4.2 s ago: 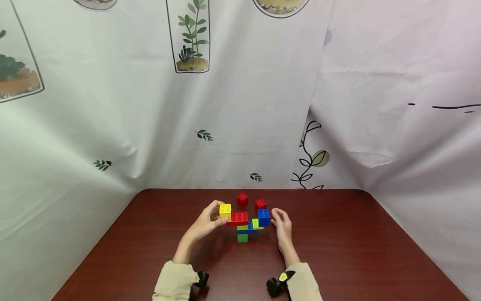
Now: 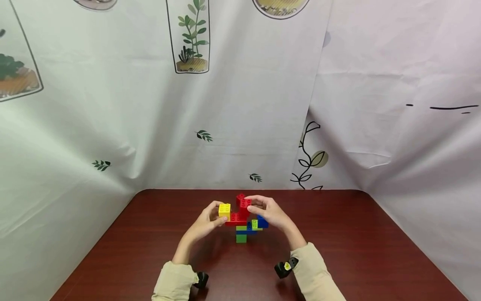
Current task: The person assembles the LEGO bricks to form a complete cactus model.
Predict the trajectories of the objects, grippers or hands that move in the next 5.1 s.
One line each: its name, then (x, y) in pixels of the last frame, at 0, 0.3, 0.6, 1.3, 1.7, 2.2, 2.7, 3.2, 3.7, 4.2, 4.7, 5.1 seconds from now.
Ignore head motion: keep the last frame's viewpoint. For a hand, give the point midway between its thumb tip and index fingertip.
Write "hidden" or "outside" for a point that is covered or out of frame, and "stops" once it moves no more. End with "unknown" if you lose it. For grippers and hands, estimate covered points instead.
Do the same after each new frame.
right hand: (243, 205) (240, 210) (238, 210) (237, 210) (237, 210) (237, 210) (238, 210) (238, 210) (239, 212) (249, 197) (246, 196) (244, 195)

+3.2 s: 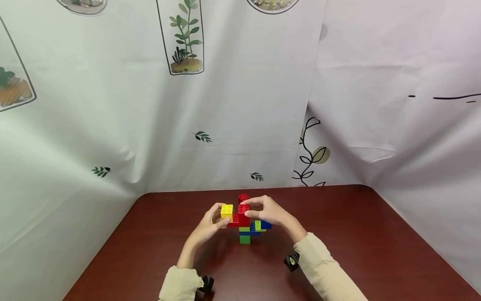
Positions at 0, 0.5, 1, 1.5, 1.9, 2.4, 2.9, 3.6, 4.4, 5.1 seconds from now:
red square LEGO brick: (243, 198) (243, 198) (243, 198) (243, 198) (243, 198) (243, 200) (242, 200) (248, 201) (257, 191) (259, 192)
right hand: (239, 211) (240, 213) (250, 198) (247, 196) (245, 196) (242, 197) (240, 200) (247, 201) (257, 189) (262, 192)

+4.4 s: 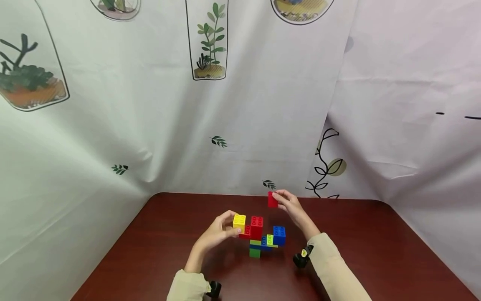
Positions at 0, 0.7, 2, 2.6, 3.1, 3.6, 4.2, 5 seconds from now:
red square LEGO brick: (273, 200) (277, 202) (260, 213) stops
right hand: (271, 196) (276, 200) (256, 210) stops

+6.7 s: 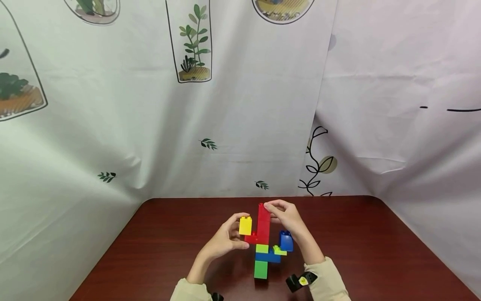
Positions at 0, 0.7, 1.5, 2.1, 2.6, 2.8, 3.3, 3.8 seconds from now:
multicolored LEGO cactus model: (262, 247) (261, 242) (255, 230) (255, 229) (255, 227) (256, 229) (260, 234) (260, 236)
red square LEGO brick: (263, 228) (261, 223) (251, 212) (251, 211) (252, 211) (253, 214) (256, 222) (258, 225)
red square LEGO brick: (264, 212) (261, 208) (249, 198) (249, 197) (250, 199) (252, 202) (255, 212) (257, 215)
left hand: (247, 233) (244, 228) (235, 219) (234, 218) (236, 219) (236, 221) (240, 228) (241, 230)
right hand: (263, 207) (263, 207) (272, 227) (270, 227) (270, 227) (270, 229) (273, 238) (273, 239)

